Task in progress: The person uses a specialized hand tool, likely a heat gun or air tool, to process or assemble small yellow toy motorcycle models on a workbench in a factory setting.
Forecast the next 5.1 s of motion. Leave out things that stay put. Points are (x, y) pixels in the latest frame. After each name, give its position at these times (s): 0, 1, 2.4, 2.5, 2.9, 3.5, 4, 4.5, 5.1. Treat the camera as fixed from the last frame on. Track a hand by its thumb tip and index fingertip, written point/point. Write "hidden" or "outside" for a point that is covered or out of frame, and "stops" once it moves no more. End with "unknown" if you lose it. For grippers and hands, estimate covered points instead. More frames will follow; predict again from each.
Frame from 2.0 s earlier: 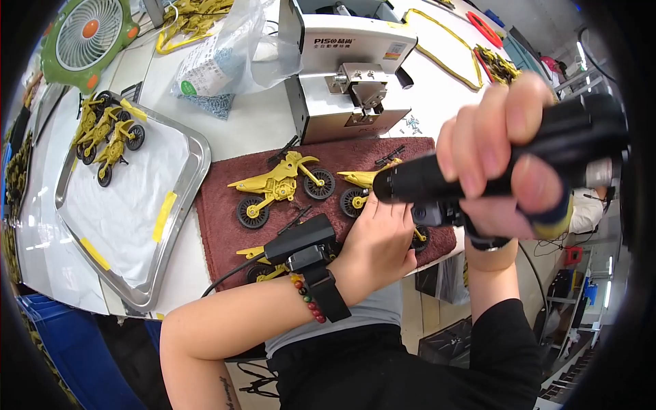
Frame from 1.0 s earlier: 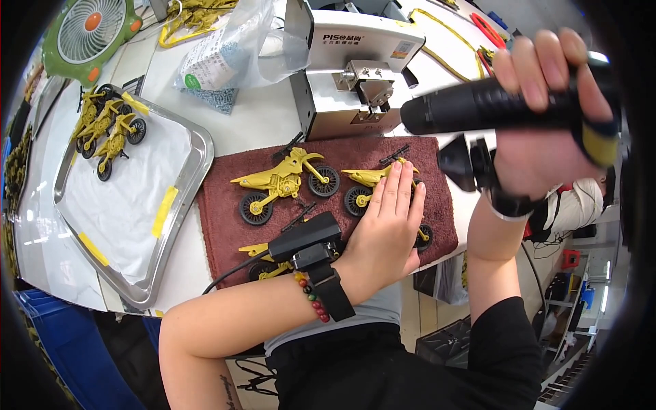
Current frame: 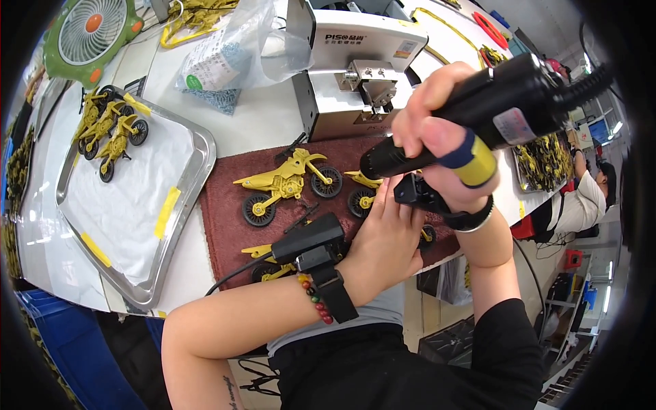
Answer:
black electric screwdriver: (466, 116) (476, 117) (507, 260) (506, 259) (532, 264) (466, 62) (468, 55) (479, 58) (538, 187)
left hand: (416, 251)/(414, 195) (417, 247)/(410, 200) (391, 253)/(377, 235) (393, 253)/(378, 235) (395, 252)/(384, 234) (391, 254)/(377, 235) stops
right hand: (421, 126)/(434, 96) (450, 129)/(451, 89) (513, 312)/(531, 273) (511, 313)/(530, 273) (563, 332)/(589, 294) outside outside outside (588, 199)/(577, 153)

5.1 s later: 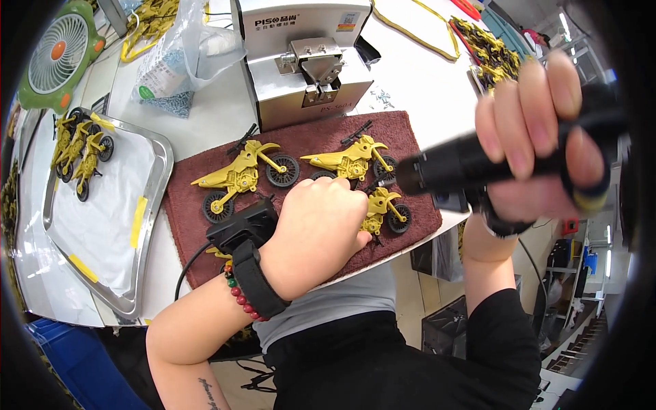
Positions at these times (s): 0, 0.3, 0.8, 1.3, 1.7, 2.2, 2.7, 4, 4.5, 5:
black electric screwdriver: (512, 147) (504, 191) (489, 188) (376, 12) (450, 74) (515, 226) (504, 226) (507, 238) (544, 139) (411, 1)
left hand: (363, 237)/(344, 218) (364, 237)/(346, 216) (361, 235)/(347, 215) (364, 237)/(350, 216) (363, 236)/(347, 215) (364, 236)/(348, 215) (363, 236)/(349, 216) (355, 216)/(350, 210) (415, 249)/(415, 201) (390, 228)/(394, 194)
right hand: (580, 155)/(558, 100) (531, 228)/(536, 173) (497, 235)/(511, 170) outside outside (543, 265)/(554, 213) (519, 271)/(530, 217) (532, 276)/(544, 217) unknown

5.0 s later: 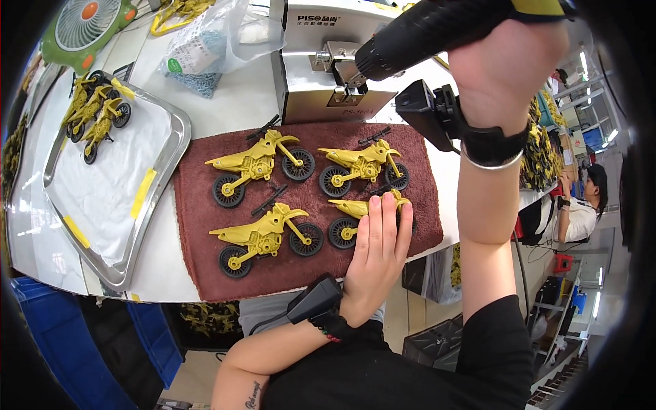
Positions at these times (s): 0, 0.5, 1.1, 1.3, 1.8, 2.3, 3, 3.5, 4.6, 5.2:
black electric screwdriver: (451, 23) (482, 191) (451, 250) (447, 256) (469, 45) (460, 153) (438, 195) (493, 82) (317, 293) (309, 312)
left hand: (392, 237)/(401, 204) (396, 243)/(400, 209) (404, 232)/(404, 200) (404, 235)/(406, 204) (398, 241)/(409, 204) (401, 241)/(405, 204) (398, 249)/(397, 218) (399, 245)/(407, 206) (338, 275)/(307, 222) (335, 270)/(309, 218)

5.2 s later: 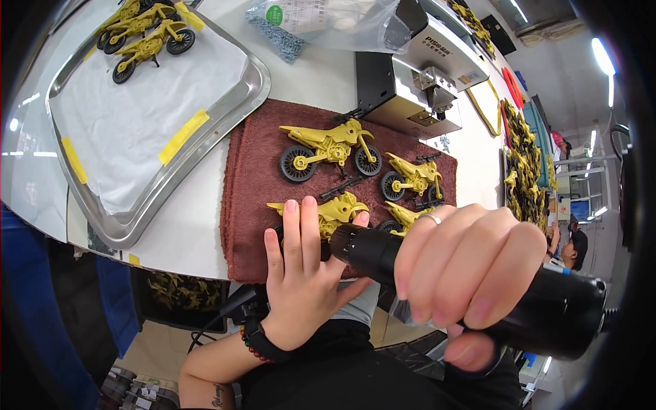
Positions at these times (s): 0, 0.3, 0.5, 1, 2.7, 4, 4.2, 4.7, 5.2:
black electric screwdriver: (469, 285) (526, 245) (549, 141) (527, 143) (499, 218) (525, 103) (528, 139) (508, 241) (504, 246)
left hand: (361, 270)/(360, 214) (365, 277)/(360, 219) (363, 278)/(357, 220) (363, 279)/(358, 224) (366, 276)/(360, 238) (365, 274)/(349, 212) (365, 274)/(357, 217) stops
right hand: (437, 354)/(487, 309) (585, 295)/(599, 251) (608, 159)/(603, 141) (587, 140)/(577, 114) (518, 284)/(551, 226) (566, 85)/(560, 75) (585, 131)/(578, 110) (532, 290)/(553, 243) (538, 294)/(556, 251)

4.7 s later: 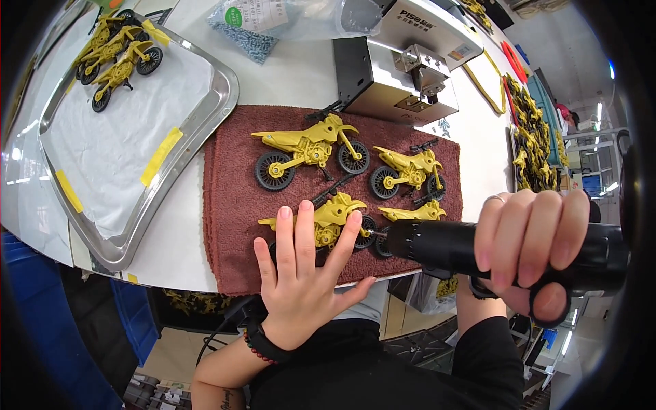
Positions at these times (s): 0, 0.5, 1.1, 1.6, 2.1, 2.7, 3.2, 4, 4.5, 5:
black electric screwdriver: (507, 251) (505, 253) (509, 260) (504, 259) (502, 257) (502, 256) (501, 257) (493, 260) (486, 263) (481, 261)
left hand: (370, 273)/(351, 219) (365, 274)/(350, 220) (357, 244)/(361, 230) (344, 233)/(344, 228) (341, 241)/(345, 236) (347, 248)/(345, 242) (337, 246)/(343, 245) (340, 255)/(346, 244) (343, 251)/(348, 244) (346, 250)/(350, 241)
right hand: (532, 312)/(563, 254) (541, 314)/(567, 259) (545, 290)/(558, 251) (539, 280)/(543, 246) (535, 276)/(538, 246) (535, 276)/(538, 246) (534, 279)/(536, 248) (525, 294)/(532, 260) (526, 299)/(531, 263) (517, 296)/(524, 258)

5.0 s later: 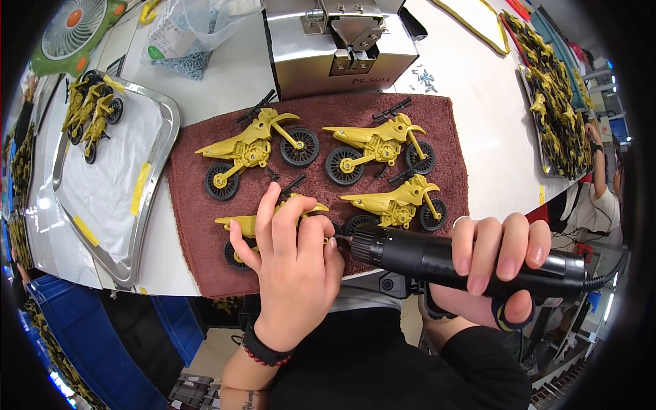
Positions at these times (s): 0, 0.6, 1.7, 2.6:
right hand: (517, 320)/(536, 258) (515, 333)/(536, 277) (540, 310)/(550, 260) (532, 320)/(552, 265)

